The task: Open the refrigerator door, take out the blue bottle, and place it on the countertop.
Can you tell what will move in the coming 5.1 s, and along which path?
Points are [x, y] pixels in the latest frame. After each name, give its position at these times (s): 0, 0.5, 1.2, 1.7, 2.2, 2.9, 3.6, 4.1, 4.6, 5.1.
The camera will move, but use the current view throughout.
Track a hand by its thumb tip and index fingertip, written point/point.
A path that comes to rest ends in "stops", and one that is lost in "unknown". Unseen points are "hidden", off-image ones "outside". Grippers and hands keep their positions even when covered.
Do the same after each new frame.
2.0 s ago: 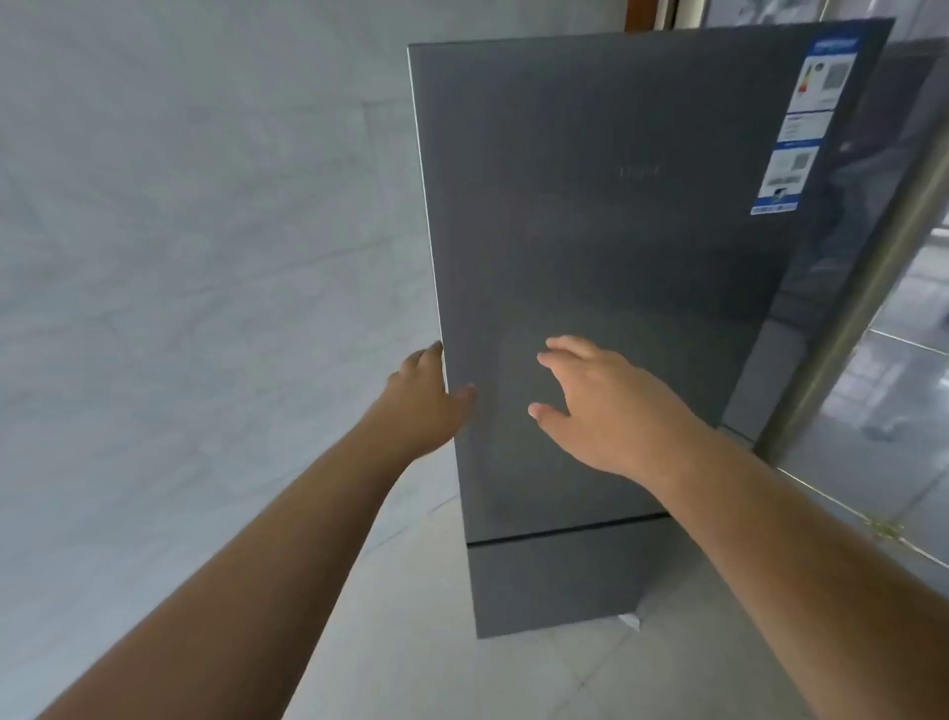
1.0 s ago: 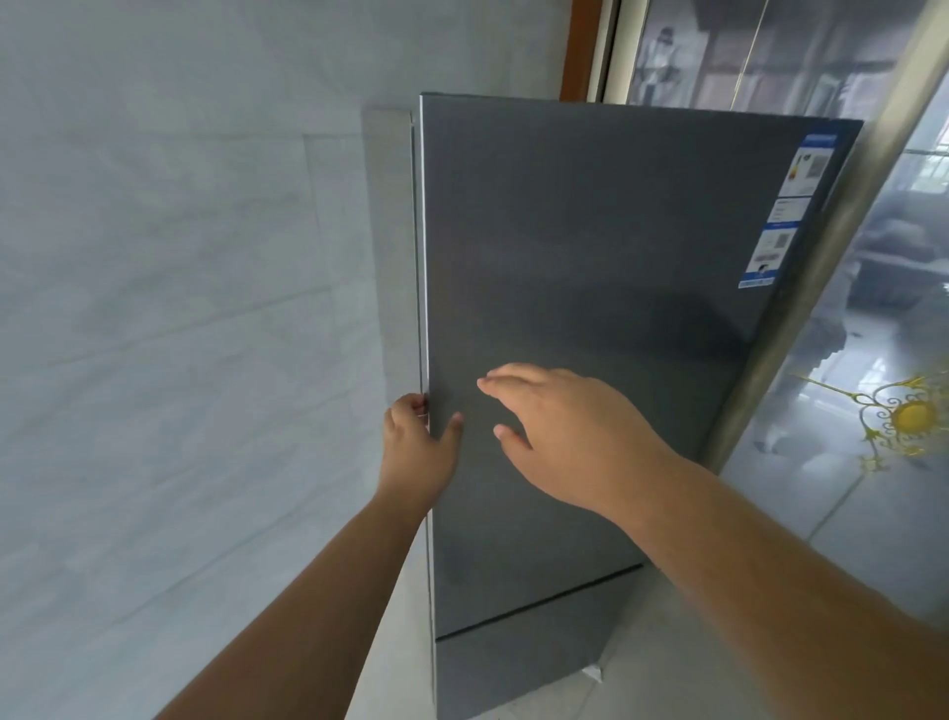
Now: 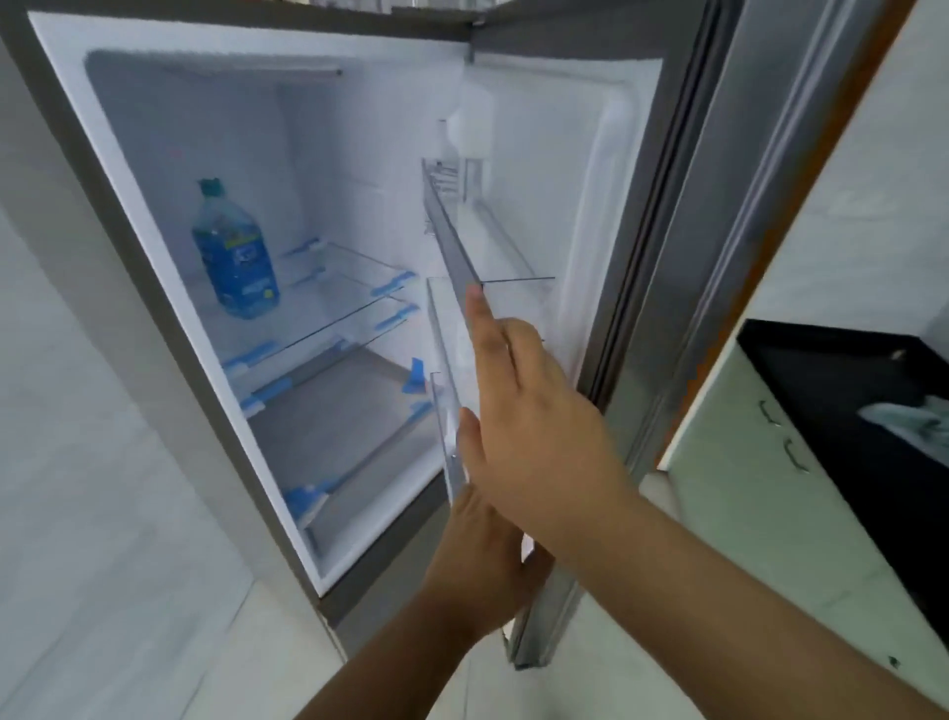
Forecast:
gray upper refrigerator door: [549, 319] [657, 281] [713, 235] [482, 192] stops
blue plastic bottle: [236, 257] [236, 257] [236, 257] [236, 257] [236, 257] [245, 277] [306, 280] [375, 291] [454, 318] [583, 367]
left hand: [539, 510]/[536, 517] [668, 465]/[684, 399] [732, 376]/[737, 334] [460, 327]/[448, 300] [309, 352]/[274, 321] [281, 290]/[221, 269] [326, 251]/[288, 217] [369, 254]/[343, 218] [449, 293]/[436, 249] [603, 350]/[588, 306]
right hand: [464, 412]/[488, 290] [725, 303]/[752, 255] [778, 258]/[816, 201] [515, 297]/[508, 283] [310, 285]/[312, 247] [228, 205]/[229, 199] [338, 236]/[322, 229] [369, 325]/[367, 290] [443, 351]/[450, 315] [571, 407]/[587, 369]

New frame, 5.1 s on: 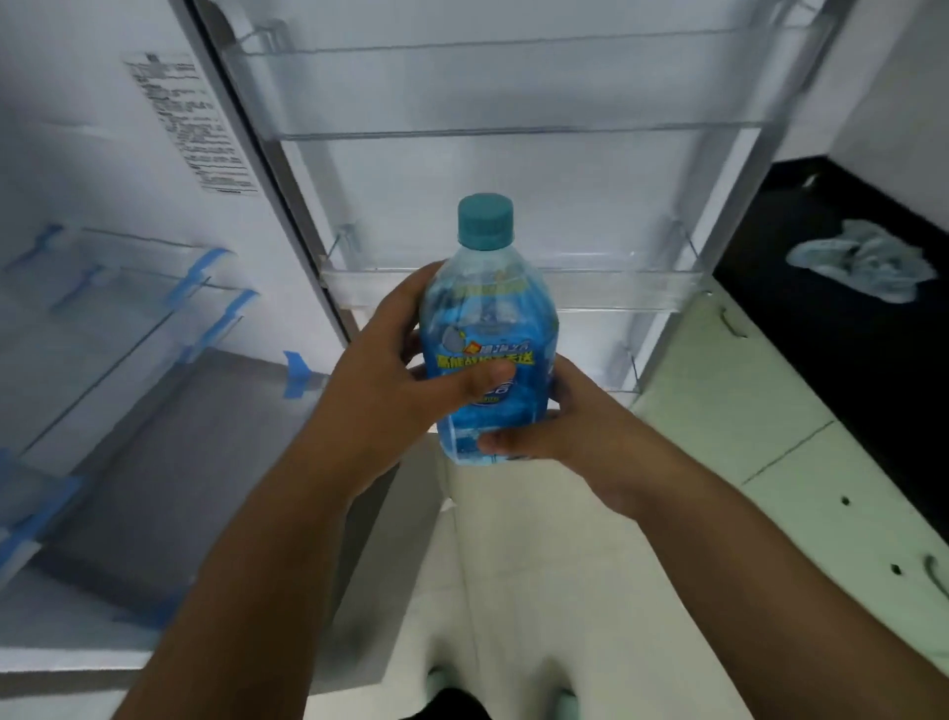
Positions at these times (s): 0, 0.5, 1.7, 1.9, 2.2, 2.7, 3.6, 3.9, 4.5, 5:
blue plastic bottle: [489, 341] [842, 427] hidden hidden hidden hidden hidden hidden hidden hidden
left hand: [502, 370]/[464, 280] [894, 463]/[913, 339] unknown
right hand: [481, 443]/[491, 363] [766, 508]/[828, 441] unknown

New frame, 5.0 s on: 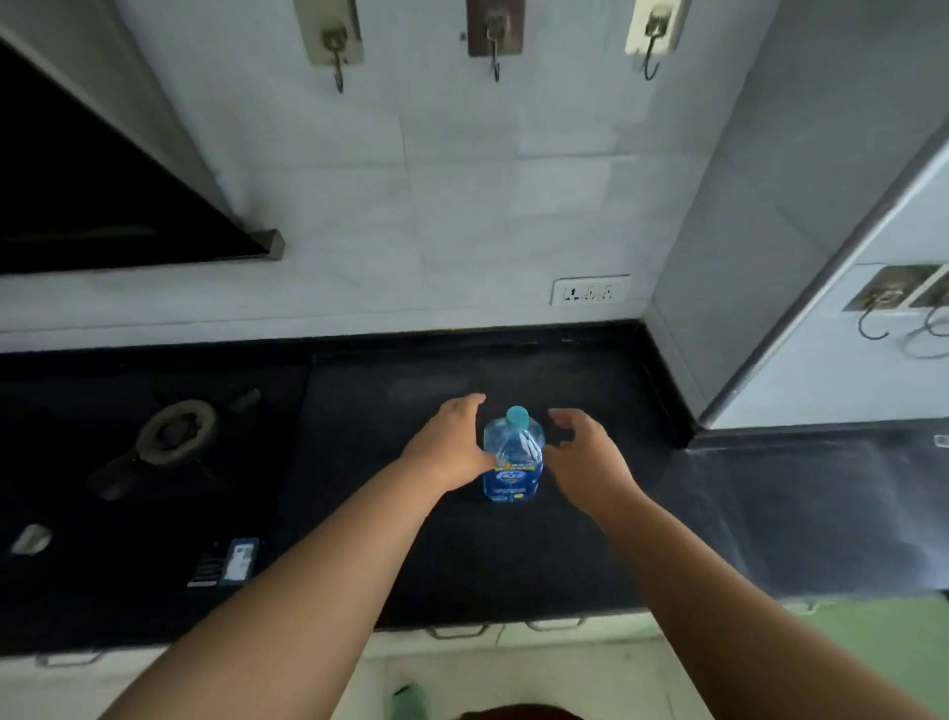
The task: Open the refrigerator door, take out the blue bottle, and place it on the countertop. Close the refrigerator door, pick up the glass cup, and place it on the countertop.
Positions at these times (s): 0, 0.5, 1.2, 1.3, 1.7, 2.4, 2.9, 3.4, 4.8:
left hand: [498, 456]/[480, 388] [346, 508]/[317, 468] unknown
right hand: [548, 449]/[554, 408] [414, 470]/[399, 432] outside outside unknown

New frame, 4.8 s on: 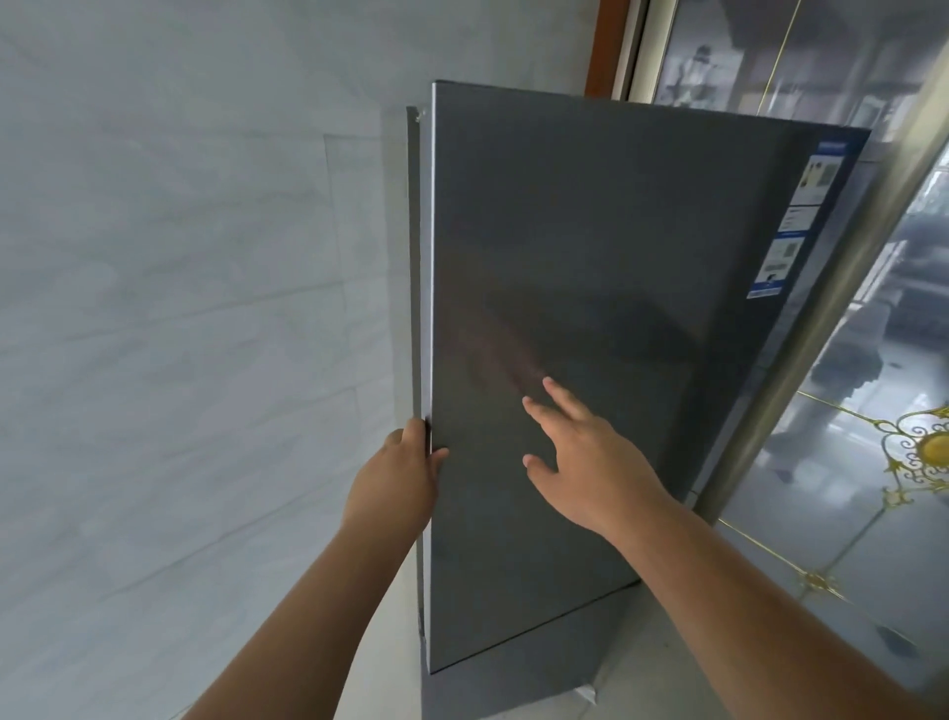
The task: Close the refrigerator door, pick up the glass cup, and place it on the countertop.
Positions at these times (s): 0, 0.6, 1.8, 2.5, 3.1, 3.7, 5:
gray upper refrigerator door: [593, 356] [594, 363] [593, 510] [593, 510] hidden hidden hidden
left hand: [440, 443]/[421, 449] [421, 409]/[408, 411] outside outside outside outside outside
right hand: [527, 450]/[525, 388] [486, 422]/[497, 377] outside outside outside outside outside

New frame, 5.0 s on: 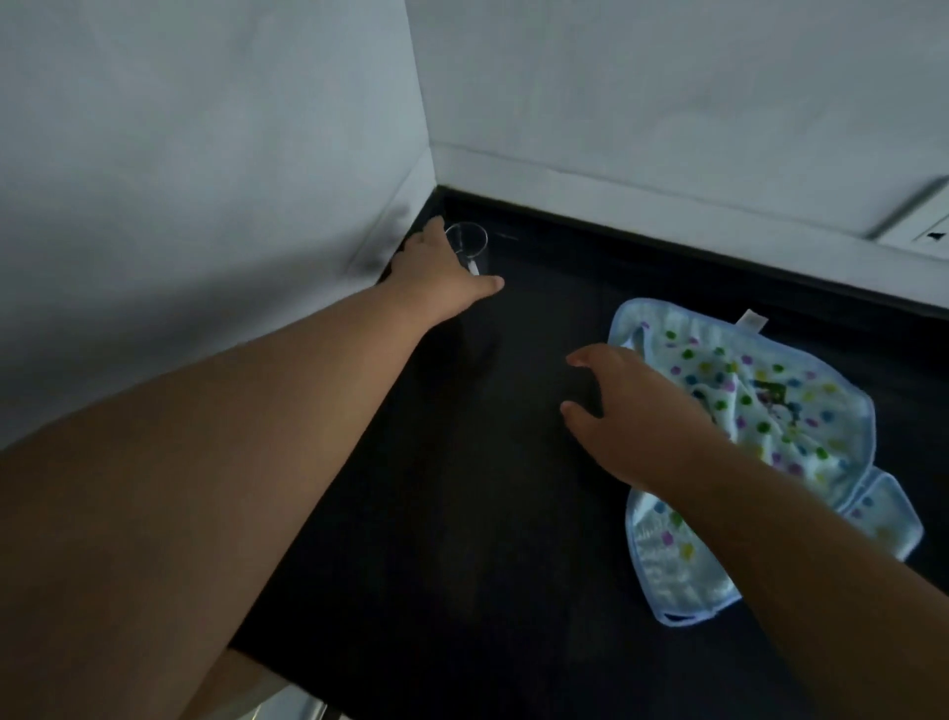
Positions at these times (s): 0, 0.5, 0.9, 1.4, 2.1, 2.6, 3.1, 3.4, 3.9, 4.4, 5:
small clear glass cup: [467, 246] [511, 267] [579, 346] [784, 499] hidden hidden hidden hidden hidden hidden hidden
left hand: [504, 279]/[433, 215] [524, 298]/[516, 238] [574, 390]/[586, 277] [732, 529]/[726, 511] unknown
right hand: [561, 396]/[570, 346] [546, 370]/[569, 307] [563, 396]/[562, 317] [708, 566]/[746, 445] unknown

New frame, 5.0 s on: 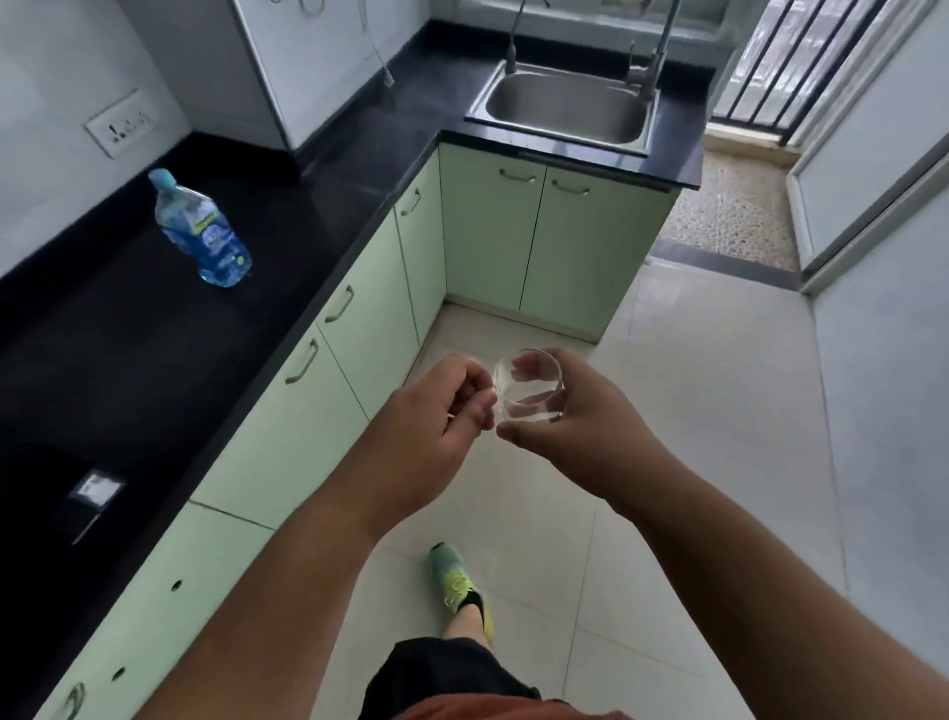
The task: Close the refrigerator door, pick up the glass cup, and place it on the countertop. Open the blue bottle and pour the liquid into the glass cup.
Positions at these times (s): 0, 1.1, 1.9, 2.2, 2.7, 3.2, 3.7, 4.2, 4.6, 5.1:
blue plastic bottle: [202, 232] [202, 232] [202, 232] [202, 232] [217, 227] [231, 227] [186, 127] [140, 7] [154, 5] [165, 24]
small clear glass cup: [528, 386] [278, 163] [165, 225] [169, 269] [204, 282] [207, 269] stops
left hand: [489, 395]/[492, 397] [266, 178]/[285, 189] [164, 246]/[187, 252] [170, 288]/[190, 292] [201, 299]/[221, 305] [212, 281]/[178, 281] [198, 101]/[124, 62] outside outside outside
right hand: [500, 432]/[513, 368] [296, 199]/[264, 171] [226, 204]/[199, 181] [203, 205]/[166, 171] [216, 209]/[183, 181] [238, 211]/[202, 179] [202, 110]/[157, 66] [194, 49]/[136, 6] [219, 56]/[140, 13] [213, 60]/[162, 19]

